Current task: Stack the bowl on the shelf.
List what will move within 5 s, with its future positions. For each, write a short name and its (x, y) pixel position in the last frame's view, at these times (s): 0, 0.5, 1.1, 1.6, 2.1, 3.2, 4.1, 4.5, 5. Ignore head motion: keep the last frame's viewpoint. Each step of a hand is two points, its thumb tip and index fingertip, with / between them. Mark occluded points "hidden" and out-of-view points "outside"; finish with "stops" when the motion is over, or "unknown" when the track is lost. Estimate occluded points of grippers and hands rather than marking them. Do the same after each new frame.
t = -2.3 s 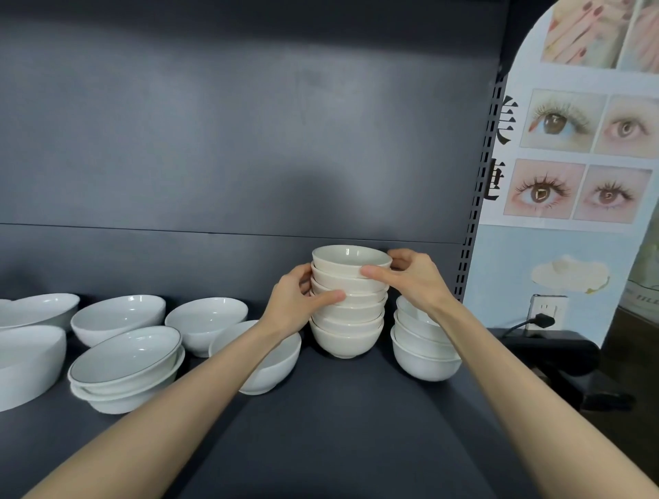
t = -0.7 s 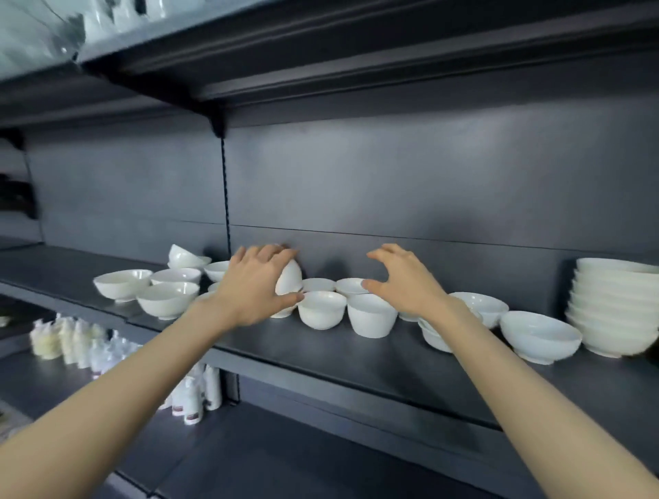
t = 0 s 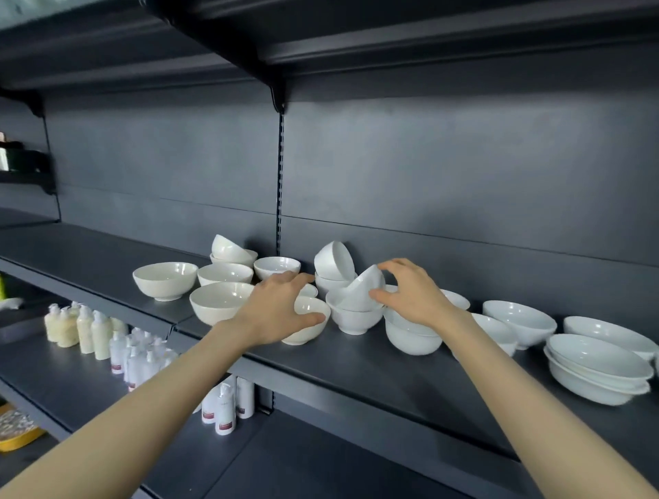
small white bowl: (361, 289) (352, 284) (344, 288) (350, 291) (350, 289) (476, 250) (532, 280) (527, 291) (523, 295)
small white bowl: (354, 317) (354, 317) (354, 321) (357, 324) (356, 321) (479, 286) (523, 313) (521, 324) (517, 328)
left hand: (328, 312)/(314, 273) (336, 308)/(329, 274) (331, 309)/(339, 295) (333, 312)/(346, 299) (334, 309)/(340, 295) (461, 275)/(455, 246) (519, 304)/(508, 286) (523, 312)/(497, 301) (518, 320)/(496, 303)
right hand: (370, 289)/(377, 264) (352, 291)/(357, 269) (349, 299)/(363, 299) (350, 311)/(375, 287) (357, 317)/(368, 284) (494, 269)/(504, 241) (548, 298)/(557, 277) (544, 309)/(554, 290) (541, 315)/(550, 289)

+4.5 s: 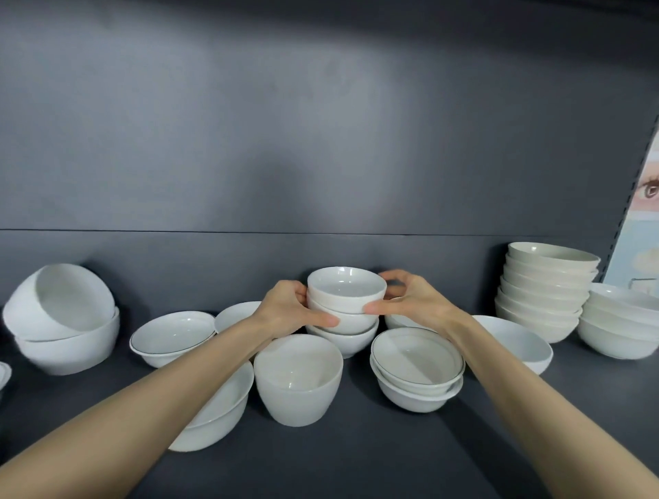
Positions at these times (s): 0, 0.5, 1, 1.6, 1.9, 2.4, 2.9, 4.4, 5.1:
small white bowl: (348, 321) (346, 325) (347, 325) (345, 325) (346, 325) (330, 319) stops
white footed bowl: (402, 322) (402, 322) (402, 322) (402, 322) (402, 322) (402, 322) (402, 322) (452, 289) (500, 317)
left hand: (342, 325)/(318, 307) (339, 335)/(317, 310) (341, 330)/(315, 315) (341, 328)/(312, 314) (333, 324)/(304, 315) (396, 316)/(386, 309) (433, 314)/(404, 319) (484, 310)/(441, 286) (535, 350)/(493, 313)
right hand: (365, 310)/(372, 279) (363, 318)/(368, 279) (361, 315)/(362, 294) (360, 314)/(361, 294) (363, 315)/(364, 290) (436, 289)/(435, 275) (448, 302)/(444, 297) (512, 284)/(492, 275) (572, 327)/(555, 302)

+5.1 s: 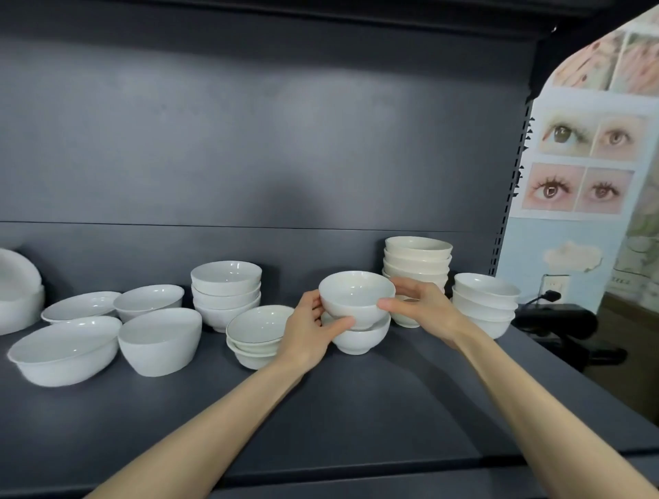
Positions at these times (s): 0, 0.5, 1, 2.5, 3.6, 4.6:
white footed bowl: (356, 297) (354, 305) (352, 307) (317, 270) (225, 241) (227, 254)
white footed bowl: (360, 337) (364, 339) (363, 338) (324, 305) (218, 265) (222, 275)
left hand: (352, 320)/(330, 291) (367, 339)/(344, 297) (364, 342)/(332, 300) (326, 316)/(304, 291) (214, 273)/(196, 251) (217, 285)/(202, 268)
right hand: (379, 300)/(378, 281) (380, 309)/(375, 301) (380, 311)/(382, 303) (342, 281)/(347, 257) (227, 244)/(233, 229) (228, 258)/(235, 244)

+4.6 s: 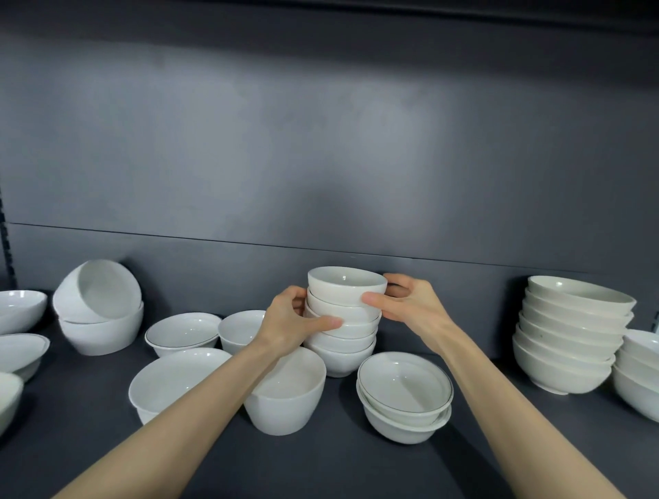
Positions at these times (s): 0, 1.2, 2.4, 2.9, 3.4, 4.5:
cream ceramic bowl: (8, 401) (8, 401) (8, 401) (8, 401) (8, 401) outside
left hand: (340, 323)/(316, 299) (336, 324)/(315, 300) (269, 310)/(262, 261) outside outside outside
right hand: (361, 294)/(370, 278) (359, 303)/(370, 274) (351, 311)/(356, 281) (94, 377)/(132, 309) outside outside

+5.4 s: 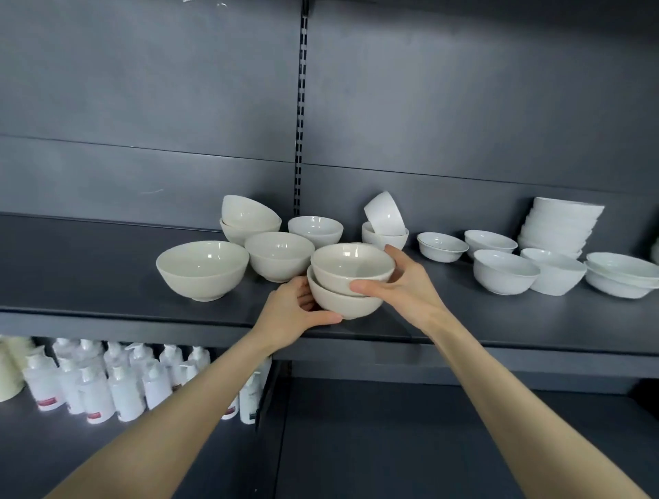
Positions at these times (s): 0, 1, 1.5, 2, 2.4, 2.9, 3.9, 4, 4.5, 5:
cream ceramic bowl: (352, 268) (350, 271) (346, 257) (263, 217) (210, 216) (210, 237) (208, 242) (207, 243) (205, 234) (250, 192)
cream ceramic bowl: (343, 301) (343, 301) (338, 289) (261, 251) (216, 251) (221, 265) (222, 269) (221, 269) (220, 262) (261, 222)
cream ceramic bowl: (203, 270) (203, 270) (203, 270) (203, 270) (203, 270) (203, 270) (200, 287) (199, 287) (198, 282) (246, 237)
left hand: (340, 318)/(327, 282) (348, 321)/(327, 281) (336, 308)/(322, 275) (258, 272)/(232, 236) (194, 262)/(170, 228) (183, 272)/(173, 247) (181, 290)/(175, 247) (182, 291)/(176, 251) (177, 286)/(170, 246) (229, 241)/(215, 204)
right hand: (348, 286)/(363, 255) (350, 297)/(375, 252) (360, 285)/(367, 257) (283, 244)/(291, 217) (213, 239)/(226, 220) (204, 257)/(220, 240) (201, 271)/(221, 254) (203, 273)/(214, 260) (203, 268)/(212, 254) (255, 221)/(261, 211)

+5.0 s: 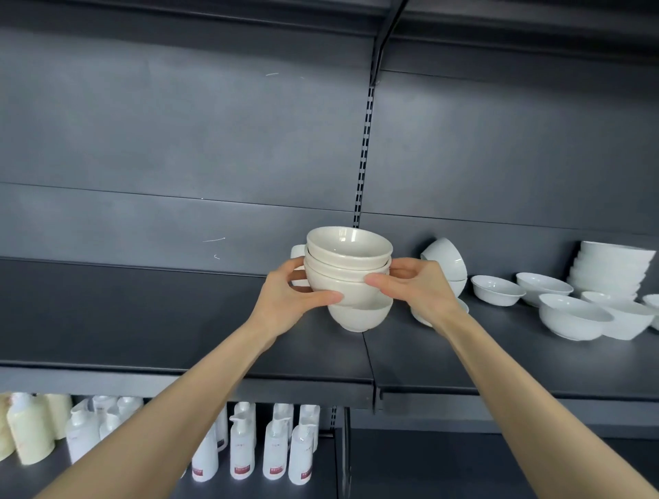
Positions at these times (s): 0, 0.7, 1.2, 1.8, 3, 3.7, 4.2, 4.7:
cream ceramic bowl: (349, 247) (374, 261) (366, 266) (366, 266) (386, 243) (348, 179) (330, 201) (335, 212)
cream ceramic bowl: (346, 273) (373, 282) (366, 288) (366, 288) (386, 264) (346, 194) (328, 215) (332, 226)
cream ceramic bowl: (348, 291) (398, 293) (389, 296) (385, 297) (414, 276) (358, 200) (330, 219) (333, 230)
cream ceramic bowl: (360, 316) (360, 316) (360, 316) (371, 316) (392, 296) (348, 223) (328, 240) (331, 250)
left hand: (338, 296)/(320, 259) (378, 303)/(350, 274) (369, 310)/(344, 278) (366, 319)/(340, 277) (386, 298)/(360, 274) (341, 223)/(325, 206) (322, 239)/(307, 225) (332, 250)/(314, 233)
right hand: (367, 277)/(374, 268) (390, 285)/(393, 273) (384, 291)/(386, 281) (383, 301)/(387, 279) (407, 278)/(401, 258) (361, 206)/(365, 194) (341, 226)/(345, 217) (344, 236)/(347, 230)

